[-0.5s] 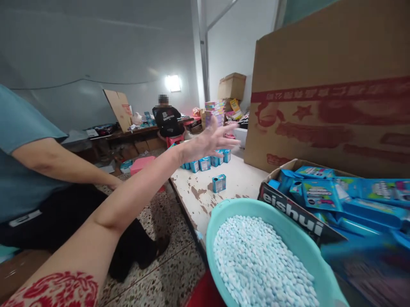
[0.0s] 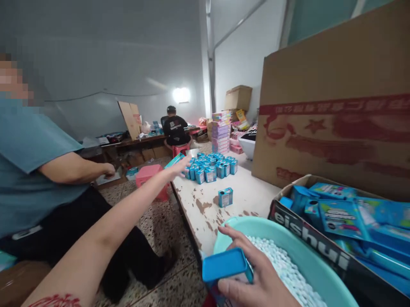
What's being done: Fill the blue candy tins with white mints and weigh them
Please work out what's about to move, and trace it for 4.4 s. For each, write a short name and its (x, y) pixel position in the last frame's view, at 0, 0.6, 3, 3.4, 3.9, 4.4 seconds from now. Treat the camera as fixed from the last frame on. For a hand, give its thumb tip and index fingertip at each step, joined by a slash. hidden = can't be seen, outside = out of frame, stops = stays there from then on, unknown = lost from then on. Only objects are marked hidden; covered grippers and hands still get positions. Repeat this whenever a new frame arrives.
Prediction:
blue candy tin: (227, 275) outside (288, 280) (310, 301) (284, 289) (284, 290)
left hand: (193, 154)/(192, 155) (213, 208)/(212, 201) (259, 243)/(254, 245) (269, 231)/(262, 231) (274, 228)/(269, 230) (278, 234)/(268, 230)
right hand: (222, 280)/(229, 269) outside/(298, 289) (293, 297)/(300, 269) (297, 296)/(303, 282) (278, 293)/(283, 282) (277, 292)/(282, 284)

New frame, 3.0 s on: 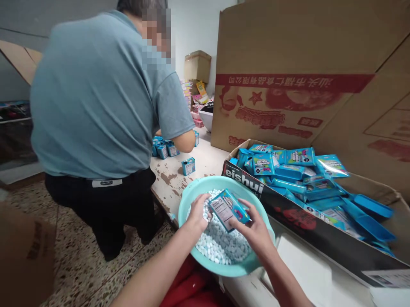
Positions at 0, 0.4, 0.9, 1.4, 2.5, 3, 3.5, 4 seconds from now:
blue candy tin: (229, 210) (240, 216) (226, 216) (226, 216) (228, 218) (229, 216) (250, 217) (244, 220)
left hand: (212, 194)/(209, 197) (218, 182)/(214, 184) (221, 179)/(218, 182) (223, 182)/(217, 182) (224, 181)/(222, 184) (219, 178)/(219, 181) (234, 239)/(224, 224) (224, 204)/(220, 202)
right hand: (230, 217)/(236, 201) (233, 216)/(237, 208) (223, 219)/(226, 212) (222, 219)/(225, 214) (224, 219)/(227, 215) (227, 222)/(229, 215) (245, 217)/(251, 210) (240, 223)/(244, 215)

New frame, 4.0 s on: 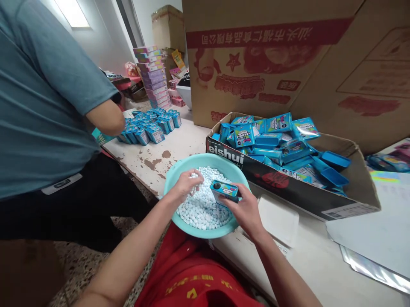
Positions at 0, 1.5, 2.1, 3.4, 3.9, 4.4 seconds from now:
blue candy tin: (225, 191) (212, 186) (211, 189) (292, 203) (287, 209) (287, 209)
left hand: (205, 180)/(202, 179) (204, 153)/(205, 159) (205, 155)/(205, 160) (212, 211)/(206, 200) (214, 213)/(210, 204) (207, 201)/(209, 197)
right hand: (221, 195)/(225, 187) (208, 191)/(212, 184) (207, 192)/(211, 183) (285, 204)/(296, 199) (330, 170)/(345, 166) unknown

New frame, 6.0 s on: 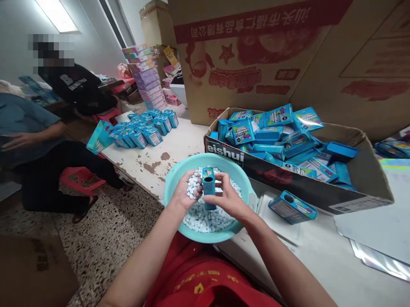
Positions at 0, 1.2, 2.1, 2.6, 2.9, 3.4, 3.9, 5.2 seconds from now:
blue candy tin: (209, 188) (208, 194) (207, 194) (209, 195) (234, 188) (226, 188) (210, 196) (216, 196)
left hand: (197, 171)/(198, 174) (194, 163)/(193, 168) (196, 165)/(195, 170) (195, 166)/(196, 170) (214, 200)/(209, 194) (204, 204)/(206, 201) (194, 165)/(192, 170) (210, 165)/(208, 172)
right hand: (204, 195)/(212, 176) (205, 200)/(207, 191) (203, 200)/(206, 192) (206, 200)/(210, 193) (228, 192)/(234, 182) (221, 191)/(227, 182) (207, 201)/(210, 193) (212, 199)/(214, 191)

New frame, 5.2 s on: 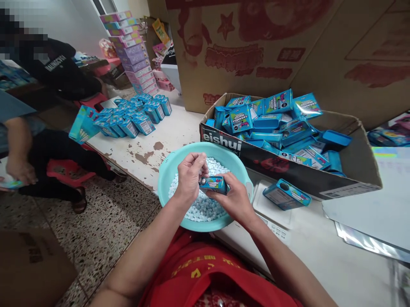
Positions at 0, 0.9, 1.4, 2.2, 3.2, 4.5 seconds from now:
blue candy tin: (213, 185) (342, 246) (331, 246) (330, 242) stops
left hand: (207, 153)/(205, 161) (226, 193)/(222, 187) (237, 212)/(244, 200) (215, 178)/(211, 178) (288, 182)/(288, 183) (293, 177)/(289, 179)
right hand: (208, 189)/(211, 180) (333, 244)/(358, 245) (325, 240)/(350, 246) (286, 253)/(293, 252) (288, 253)/(291, 251) (286, 252)/(288, 250)

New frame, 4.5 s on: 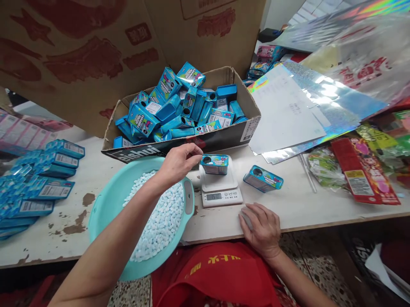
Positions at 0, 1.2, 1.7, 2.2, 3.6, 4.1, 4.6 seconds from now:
blue candy tin: (215, 165) (215, 165) (215, 165) (215, 165) (203, 175) (82, 191) (79, 194)
left hand: (201, 157)/(202, 159) (184, 169)/(182, 174) (147, 220)/(147, 218) (153, 226)/(154, 227) (206, 180)/(202, 166) (84, 181)/(77, 193) (141, 210)/(138, 197)

